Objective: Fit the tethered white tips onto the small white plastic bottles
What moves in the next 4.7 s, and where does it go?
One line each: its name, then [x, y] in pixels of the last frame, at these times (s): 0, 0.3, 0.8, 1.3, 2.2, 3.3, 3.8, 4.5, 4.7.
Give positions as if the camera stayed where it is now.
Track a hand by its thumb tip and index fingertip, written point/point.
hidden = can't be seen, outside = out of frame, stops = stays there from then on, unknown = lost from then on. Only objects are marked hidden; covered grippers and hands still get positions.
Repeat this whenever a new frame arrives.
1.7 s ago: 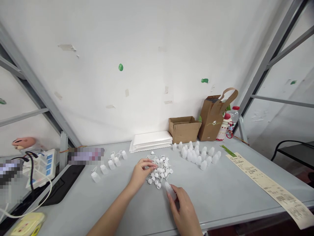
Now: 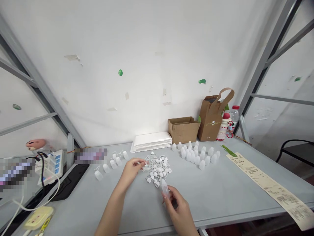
small white plastic bottle: [165, 187] [165, 188] [164, 191] [164, 192] [167, 190] [167, 194] stops
white tethered tip: [146, 163] [146, 163] [161, 181] [162, 180] [165, 183] [165, 187] stops
left hand: [147, 161]/[147, 163] [146, 160]/[146, 161] [161, 177]/[162, 177] [163, 184]/[162, 178] [164, 185]/[165, 179] [165, 188]/[167, 179] [162, 187]/[166, 180] [163, 187]/[165, 182] [163, 186]/[164, 183]
right hand: [164, 194]/[163, 189] [165, 195]/[163, 188] [164, 198]/[161, 190] [164, 197]/[162, 191] [166, 194]/[165, 193] [165, 195]/[166, 200] [165, 196]/[167, 202] stops

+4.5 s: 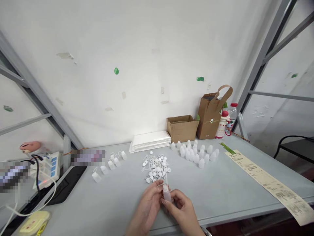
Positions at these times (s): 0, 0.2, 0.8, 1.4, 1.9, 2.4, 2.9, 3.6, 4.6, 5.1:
small white plastic bottle: [167, 195] [167, 195] [167, 196] [166, 191] [169, 182] [168, 184] [167, 187] stops
white tethered tip: [165, 187] [166, 187] [166, 188] [163, 184] [152, 175] hidden hidden hidden hidden hidden
white tethered tip: hidden hidden hidden hidden hidden [148, 179] [152, 179] [159, 185] [160, 184] [161, 184]
left hand: [162, 188]/[164, 182] [162, 187]/[164, 183] [166, 188]/[166, 184] [166, 186]/[167, 181] [154, 178]/[154, 174] [149, 180]/[148, 178] [153, 178]/[153, 177] [159, 184]/[158, 177] [158, 180]/[159, 178] [159, 180]/[160, 176]
right hand: [163, 199]/[166, 203] [163, 200]/[167, 204] [164, 202]/[166, 205] [165, 197]/[164, 193] [170, 190]/[170, 188] [169, 190]/[168, 183] [171, 191]/[164, 185] [170, 192]/[163, 192] [167, 194]/[164, 191] [171, 186]/[166, 195]

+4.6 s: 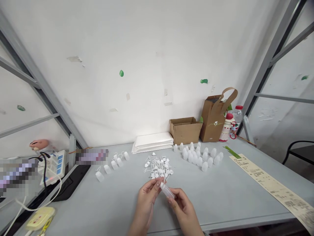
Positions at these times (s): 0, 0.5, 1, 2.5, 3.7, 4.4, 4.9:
small white plastic bottle: [167, 191] [168, 191] [168, 191] [168, 191] [169, 195] [167, 193] [165, 198]
white tethered tip: [162, 186] [163, 186] [163, 186] [162, 185] [162, 189] [161, 188] [158, 193]
left hand: [160, 182]/[162, 180] [161, 182]/[162, 178] [162, 183]/[164, 180] [162, 182]/[162, 181] [162, 185]/[163, 188] [161, 184]/[162, 185] [159, 182]/[161, 179]
right hand: [169, 197]/[165, 193] [173, 189]/[168, 197] [172, 192]/[167, 199] [173, 190]/[168, 204] [168, 199]/[166, 197] [171, 193]/[168, 203] [165, 200]/[162, 201]

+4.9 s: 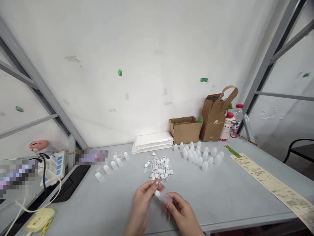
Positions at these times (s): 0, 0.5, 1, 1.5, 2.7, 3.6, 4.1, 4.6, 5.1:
small white plastic bottle: [165, 198] [165, 197] [165, 194] [165, 194] [166, 195] [166, 193] [167, 194] [171, 189] [160, 195]
white tethered tip: [158, 193] [158, 193] [159, 189] [159, 189] [159, 188] [161, 187] [161, 188] [166, 182] [154, 192]
left hand: [159, 183]/[161, 180] [147, 178]/[150, 175] [151, 182]/[150, 178] [149, 181]/[148, 178] [154, 181]/[154, 177] [152, 179]/[158, 178] [158, 182]/[161, 182] [150, 178]/[155, 173] [148, 177]/[153, 173]
right hand: [165, 200]/[162, 201] [167, 199]/[163, 201] [169, 197]/[165, 199] [170, 197]/[166, 200] [169, 199]/[166, 200] [169, 197]/[165, 199] [169, 199]/[166, 201] [174, 193]/[170, 194] [168, 200]/[160, 191]

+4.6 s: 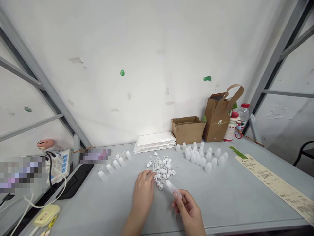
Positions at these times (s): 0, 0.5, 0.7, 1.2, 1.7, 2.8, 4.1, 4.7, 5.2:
small white plastic bottle: [173, 189] [162, 196] [161, 194] [161, 194] [159, 192] [158, 187] [151, 187] [146, 189] [112, 187]
white tethered tip: [168, 183] [156, 192] [155, 191] [156, 191] [155, 189] [150, 184] [147, 182] [140, 185] [112, 184]
left hand: [152, 178]/[157, 174] [150, 177]/[155, 173] [151, 176]/[154, 174] [149, 173]/[151, 169] [148, 171]/[147, 168] [142, 186]/[144, 182] [142, 182]/[146, 177] [147, 192]/[152, 183] [118, 187]/[114, 186]
right hand: [176, 194]/[172, 195] [170, 201]/[162, 191] [169, 199]/[161, 190] [171, 197]/[162, 190] [166, 194]/[159, 189] [162, 195]/[160, 186] [156, 192]/[151, 189] [155, 192]/[149, 185] [189, 167]/[190, 158]

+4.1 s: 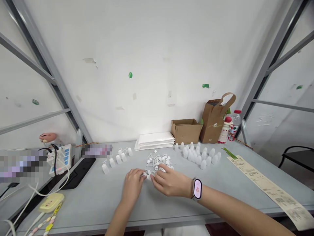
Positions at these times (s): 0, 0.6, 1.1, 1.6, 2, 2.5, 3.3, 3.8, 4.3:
small white plastic bottle: [153, 176] [150, 176] [118, 177] [101, 181] [104, 178] stops
white tethered tip: [149, 174] [145, 173] [117, 173] [101, 177] [102, 174] stops
small white plastic bottle: [203, 165] [203, 165] [204, 164] [205, 164] [203, 174] [174, 186] [169, 186] [165, 188] [166, 190]
white tethered tip: hidden hidden hidden hidden hidden hidden [158, 178] [164, 180] [165, 181]
left hand: [143, 175]/[147, 171] [150, 179]/[154, 174] [122, 177]/[118, 177] [105, 180]/[102, 181] [106, 178]/[93, 176] [151, 181]/[153, 178] [157, 168]/[159, 169] [163, 178]/[164, 179] [166, 181]/[162, 179]
right hand: [157, 181]/[153, 179] [157, 180]/[151, 175] [187, 161]/[188, 154] [203, 161]/[206, 161] [198, 170]/[198, 172] [172, 187]/[173, 183] [168, 189]/[165, 182] [163, 191]/[163, 192] [163, 191]/[162, 192]

